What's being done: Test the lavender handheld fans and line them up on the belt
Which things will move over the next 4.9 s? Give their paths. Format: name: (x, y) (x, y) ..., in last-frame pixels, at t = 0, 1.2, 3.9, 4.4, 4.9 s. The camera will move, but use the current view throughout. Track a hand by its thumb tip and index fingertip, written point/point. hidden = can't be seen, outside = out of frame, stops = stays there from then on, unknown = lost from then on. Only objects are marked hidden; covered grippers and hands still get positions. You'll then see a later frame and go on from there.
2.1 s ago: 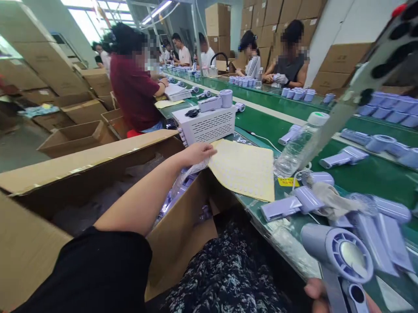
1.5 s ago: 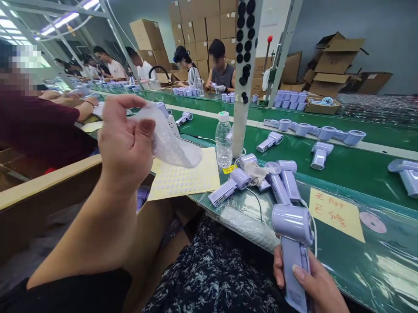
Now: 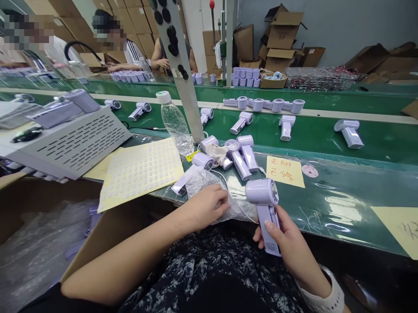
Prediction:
bubble wrap bag: (219, 198) (203, 199) hidden hidden hidden
lavender handheld fan: (266, 211) (238, 208) hidden hidden hidden
lavender handheld fan: hidden hidden (279, 175) (279, 175) (269, 173)
lavender handheld fan: hidden hidden (284, 154) (284, 154) (277, 147)
yellow sticker sheet: (140, 171) (140, 171) (140, 171) (135, 166) (130, 157)
left hand: (230, 206)/(225, 211) (207, 162)/(213, 137) unknown
right hand: (263, 219)/(258, 207) (241, 224)/(230, 217) unknown

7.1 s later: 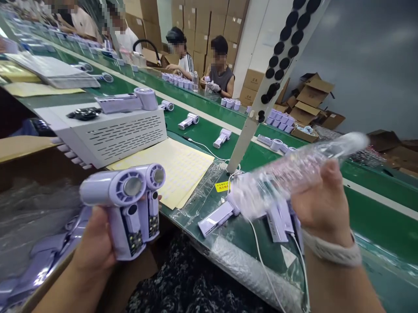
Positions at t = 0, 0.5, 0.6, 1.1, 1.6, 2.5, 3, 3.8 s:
lavender handheld fan: (119, 209) (164, 203) (167, 206) (162, 205) (171, 220) (269, 236) (233, 225) (245, 209)
lavender handheld fan: (152, 198) (191, 197) (192, 202) (179, 203) (150, 262) (217, 264) hidden (363, 242)
clear plastic water bottle: (294, 174) (281, 269) (281, 267) (257, 211) (221, 149) stops
beige wiping cloth: (252, 195) (252, 195) (252, 195) (252, 195) (252, 195) (276, 290) (249, 247) (249, 247)
white charging cable: (265, 270) (265, 270) (265, 270) (265, 270) (265, 270) (265, 270) (265, 270) outside
left hand: (105, 191)/(136, 189) (163, 186)/(181, 192) (167, 190)/(184, 196) (161, 190)/(177, 196) (184, 218)/(185, 205) (303, 304)/(279, 246) (253, 245)/(246, 215) (278, 234)/(265, 222)
right hand: (319, 159)/(298, 159) (277, 229)/(244, 245) (271, 222)/(243, 252) (266, 176)/(259, 183) (242, 174)/(245, 174) (285, 253)/(284, 212) (273, 189)/(265, 172) (324, 265)/(314, 261)

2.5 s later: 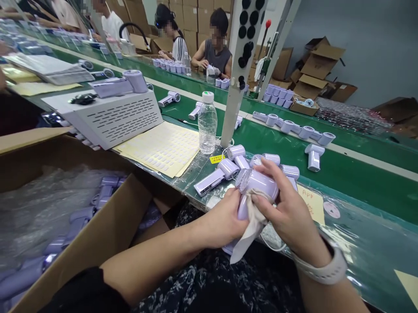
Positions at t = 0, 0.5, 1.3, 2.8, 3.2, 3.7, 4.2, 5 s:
lavender handheld fan: (253, 193) (213, 181) (242, 171) (245, 167) (240, 144) (237, 168) (250, 180) (272, 200)
lavender handheld fan: (209, 176) (232, 170) (256, 162) (268, 159) (258, 140) (256, 163) (302, 191) (302, 212)
lavender handheld fan: (314, 156) (314, 156) (314, 156) (314, 156) (314, 156) (317, 169) (318, 180) (318, 180)
beige wiping cloth: (251, 224) (234, 193) stops
white charging cable: (274, 247) (274, 247) (265, 253) (249, 255) (269, 241) (263, 256) stops
left hand: (266, 225)/(256, 194) (224, 183)/(228, 173) (250, 180)/(246, 179) (230, 158)/(255, 180) (234, 135)/(247, 152) (233, 159)/(246, 169) unknown
right hand: (255, 193)/(255, 162) (252, 149)/(245, 136) (296, 209)/(289, 207) (267, 196)/(261, 219) (308, 189)/(301, 198) (316, 180)/(311, 186) (279, 219)/(276, 200) (292, 224)/(284, 212)

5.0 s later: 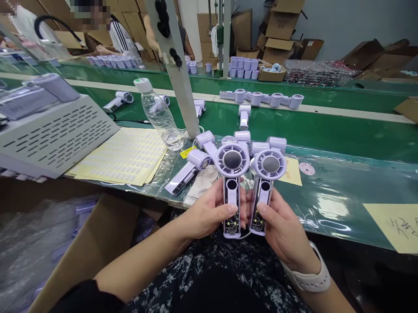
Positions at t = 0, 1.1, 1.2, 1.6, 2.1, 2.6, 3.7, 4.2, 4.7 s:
lavender handheld fan: (232, 183) (226, 177) (226, 177) (229, 178) (233, 184) (234, 194) (249, 190) (242, 193) (233, 198)
lavender handheld fan: (266, 184) (261, 189) (262, 189) (267, 187) (267, 192) (272, 195) (292, 196) (301, 203) (312, 211)
left hand: (243, 207)/(243, 192) (235, 190)/(233, 184) (236, 190)/(234, 182) (238, 192)/(237, 181) (225, 175)/(230, 177) (246, 202)/(247, 190) (242, 212)/(236, 188) unknown
right hand: (256, 200)/(251, 190) (255, 199)/(250, 189) (257, 198)/(251, 190) (262, 196)/(254, 196) (275, 187)/(258, 186) (278, 186)/(263, 193) (280, 208)/(278, 181) unknown

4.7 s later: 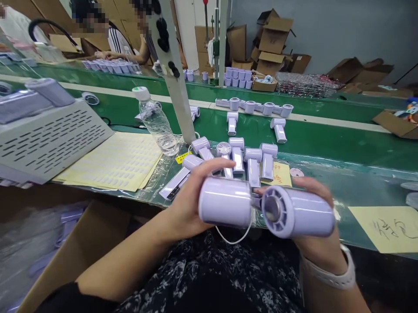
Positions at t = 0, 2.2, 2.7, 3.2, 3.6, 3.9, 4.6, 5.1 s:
lavender handheld fan: (297, 213) (351, 162) (373, 175) stops
lavender handheld fan: (279, 130) (279, 130) (297, 113) (254, 113) (231, 168) (242, 209) (222, 158) (216, 161)
lavender handheld fan: (232, 122) (232, 122) (232, 122) (221, 97) (196, 175) (207, 210) (189, 170) (176, 171)
white charging cable: (233, 243) (233, 243) (233, 243) (233, 243) (233, 243) (230, 246) (221, 254) (214, 258)
left hand: (238, 226)/(225, 170) (227, 183)/(230, 154) unknown
right hand: (269, 222)/(288, 188) (340, 173)/(370, 160) (294, 135)/(297, 132) (251, 130)/(253, 129) (234, 184)/(231, 175) (239, 185)/(233, 175) (214, 210)/(216, 228) (215, 218)/(214, 234)

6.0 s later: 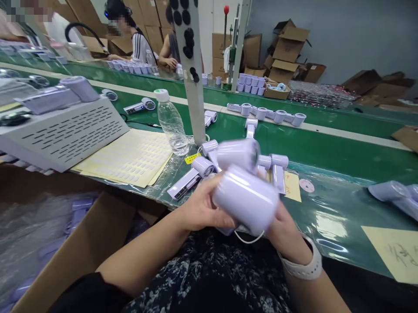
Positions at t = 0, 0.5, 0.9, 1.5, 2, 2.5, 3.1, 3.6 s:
lavender handheld fan: (238, 156) (295, 194) (271, 194) (275, 196) (276, 205) (282, 204) (281, 203) (281, 213)
lavender handheld fan: (243, 200) (235, 183) (230, 184) (233, 185) (231, 186) (231, 185) (235, 185) (248, 202)
left hand: (230, 215)/(232, 181) (244, 206)/(243, 184) (240, 204)/(237, 190) (241, 206)/(240, 190) (240, 197)/(237, 189) (239, 196)/(235, 187) (243, 206)/(238, 188) (236, 188)/(241, 188)
right hand: (258, 200)/(255, 180) (284, 210)/(278, 197) (263, 208)/(260, 193) (268, 210)/(263, 199) (271, 210)/(262, 206) (275, 211)/(267, 204) (282, 206)/(270, 208) (291, 211)/(274, 212)

